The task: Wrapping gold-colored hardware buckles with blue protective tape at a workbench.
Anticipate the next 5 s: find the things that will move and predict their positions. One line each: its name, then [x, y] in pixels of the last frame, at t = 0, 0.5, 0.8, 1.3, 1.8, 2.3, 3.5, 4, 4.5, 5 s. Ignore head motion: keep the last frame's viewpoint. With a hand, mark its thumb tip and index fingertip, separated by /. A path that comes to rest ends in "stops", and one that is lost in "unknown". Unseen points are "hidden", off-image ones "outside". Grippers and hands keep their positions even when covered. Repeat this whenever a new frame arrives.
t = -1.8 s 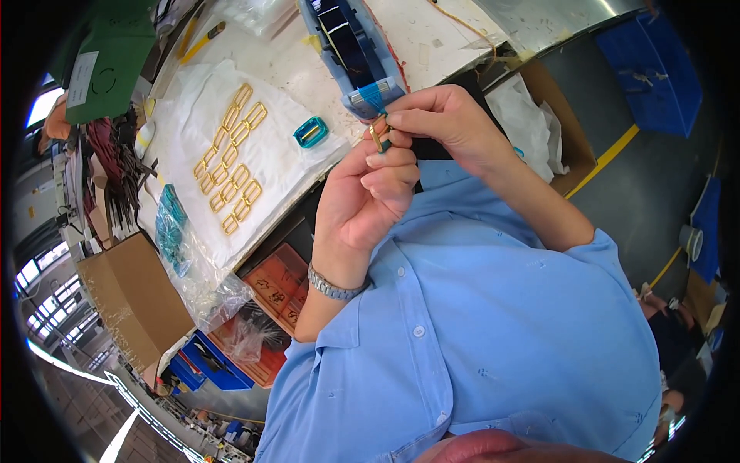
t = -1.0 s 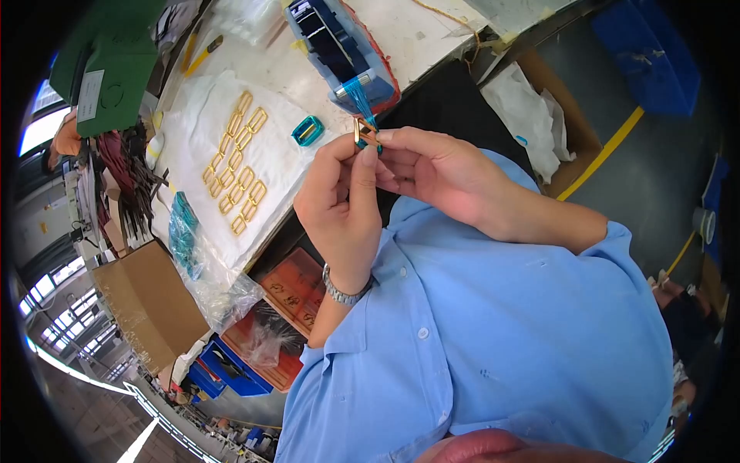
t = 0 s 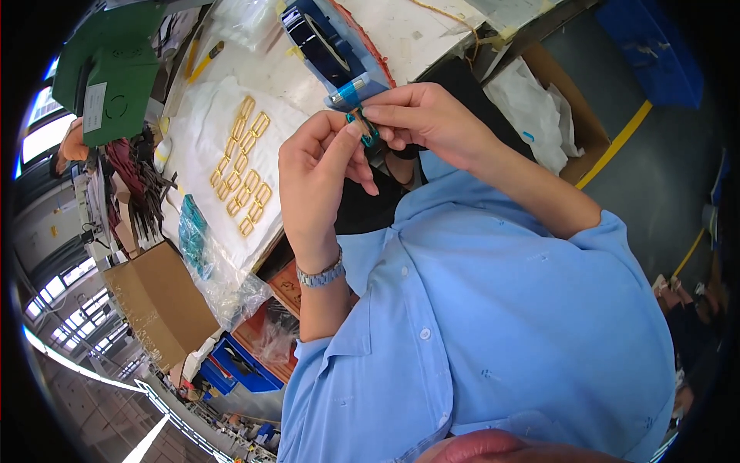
gold rectangular buckle: [362, 126] [358, 123] [352, 125] [356, 128] [357, 130] [353, 121] [384, 158] [360, 165] [351, 163] [314, 127]
left hand: [354, 124]/[364, 134] [351, 127]/[341, 125] [356, 140]/[340, 126] [344, 133]/[342, 126] [342, 130]/[341, 125] [337, 113]/[339, 115] [373, 159]/[369, 142] [359, 179]/[339, 155] [351, 180]/[333, 158] [318, 140]/[305, 120]
right hand: [371, 112]/[361, 121] [368, 106]/[358, 119] [371, 110]/[357, 122] [380, 120]/[362, 127] [378, 126]/[360, 129] [376, 109]/[352, 117] [388, 152]/[380, 146] [368, 158]/[362, 156] [352, 160]/[348, 157] [371, 178]/[360, 171]

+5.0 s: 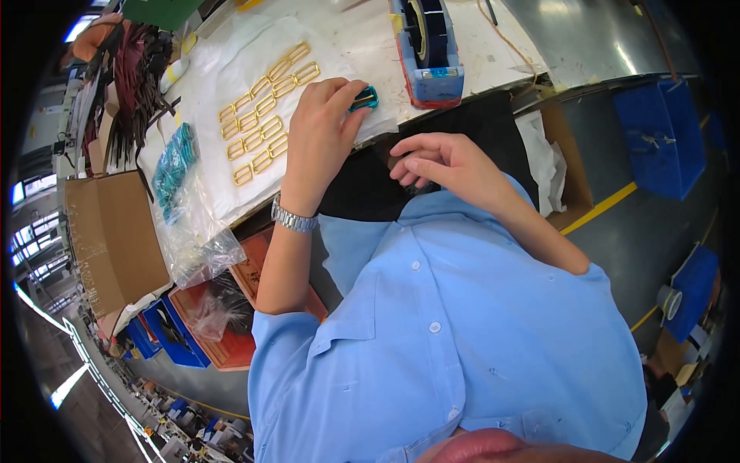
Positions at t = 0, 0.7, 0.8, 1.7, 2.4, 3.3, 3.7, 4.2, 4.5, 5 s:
gold rectangular buckle: [279, 146] [279, 143] [279, 142] outside [455, 33] [455, 16] outside [421, 113] [430, 131] [436, 129]
left hand: [364, 110]/[362, 85] [280, 152]/[274, 150] [281, 151]/[275, 149] [442, 6]/[433, 1] [438, 31]/[431, 25] [443, 14]/[435, 8] outside [409, 108]/[410, 109] [429, 128]/[428, 131] [436, 123]/[434, 128]
right hand: [408, 163]/[393, 155] [469, 75]/[466, 65] [453, 70]/[459, 62] [434, 74]/[447, 71] [431, 75]/[445, 71] [433, 74]/[443, 71] [432, 72]/[437, 69] [452, 134]/[448, 136] [447, 141]/[435, 135] [453, 142]/[438, 132]

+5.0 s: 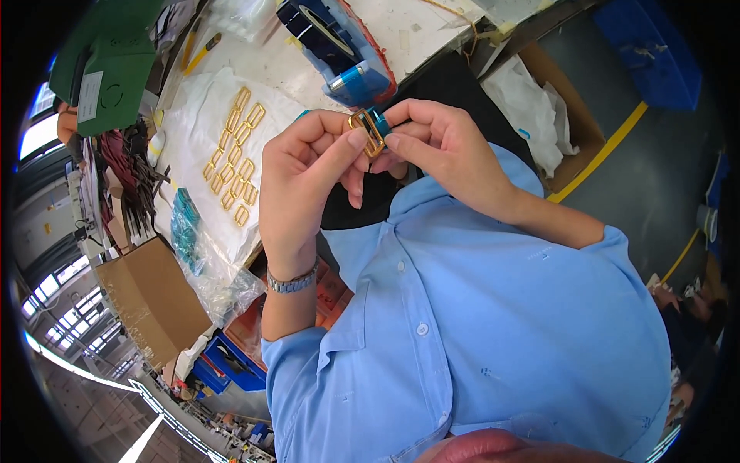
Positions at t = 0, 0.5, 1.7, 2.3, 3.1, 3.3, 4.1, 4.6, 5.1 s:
gold rectangular buckle: [367, 133] [373, 131] [376, 130] [375, 129] [365, 118] [364, 115] [363, 108] [355, 110] [365, 116]
left hand: [358, 131]/[364, 133] [365, 125]/[370, 131] [349, 117]/[365, 121] [367, 120]/[388, 117] [358, 116]/[381, 117] [356, 113]/[377, 114] [350, 115]/[377, 118] [364, 129]/[356, 119] [361, 114]/[367, 129]
right hand: [391, 139]/[375, 133] [398, 126]/[382, 139] [393, 127]/[383, 148] [402, 134]/[389, 161] [384, 87]/[365, 111] [383, 89]/[368, 113] [378, 95]/[360, 111] [380, 103]/[354, 115] [387, 123]/[375, 134]

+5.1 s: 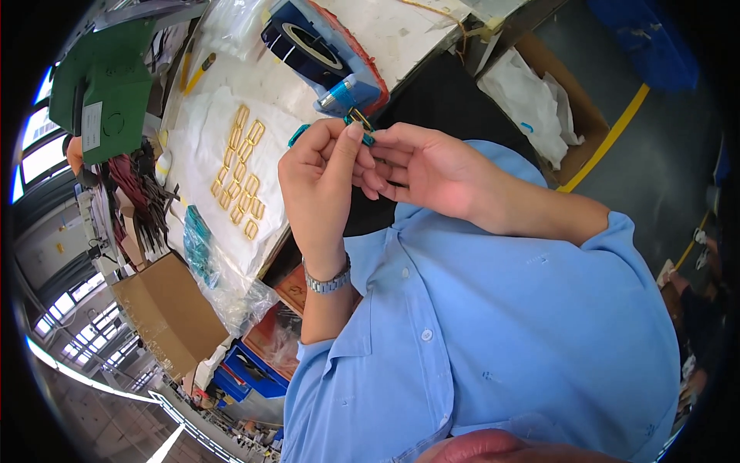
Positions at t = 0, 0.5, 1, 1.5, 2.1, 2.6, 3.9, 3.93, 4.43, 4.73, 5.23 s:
gold rectangular buckle: [360, 126] [357, 121] [353, 124] [347, 122] [354, 128] [347, 121] [385, 157] [383, 157] [359, 161] [351, 160] [360, 166]
left hand: [355, 125]/[363, 139] [349, 117]/[358, 135] [346, 117]/[350, 136] [348, 139]/[333, 125] [341, 135]/[340, 128] [332, 118]/[331, 116] [373, 148]/[368, 128] [372, 150]/[368, 132] [349, 159]/[344, 149] [344, 166]/[335, 151] [355, 171]/[345, 157]
right hand: [383, 131]/[372, 143] [368, 105]/[352, 115] [357, 111]/[351, 121] [359, 105]/[345, 117] [374, 118]/[360, 128] [369, 100]/[350, 112] [394, 140]/[390, 137] [390, 143]/[386, 138] [365, 152]/[358, 151] [365, 151]/[356, 148] [360, 154]/[364, 166]

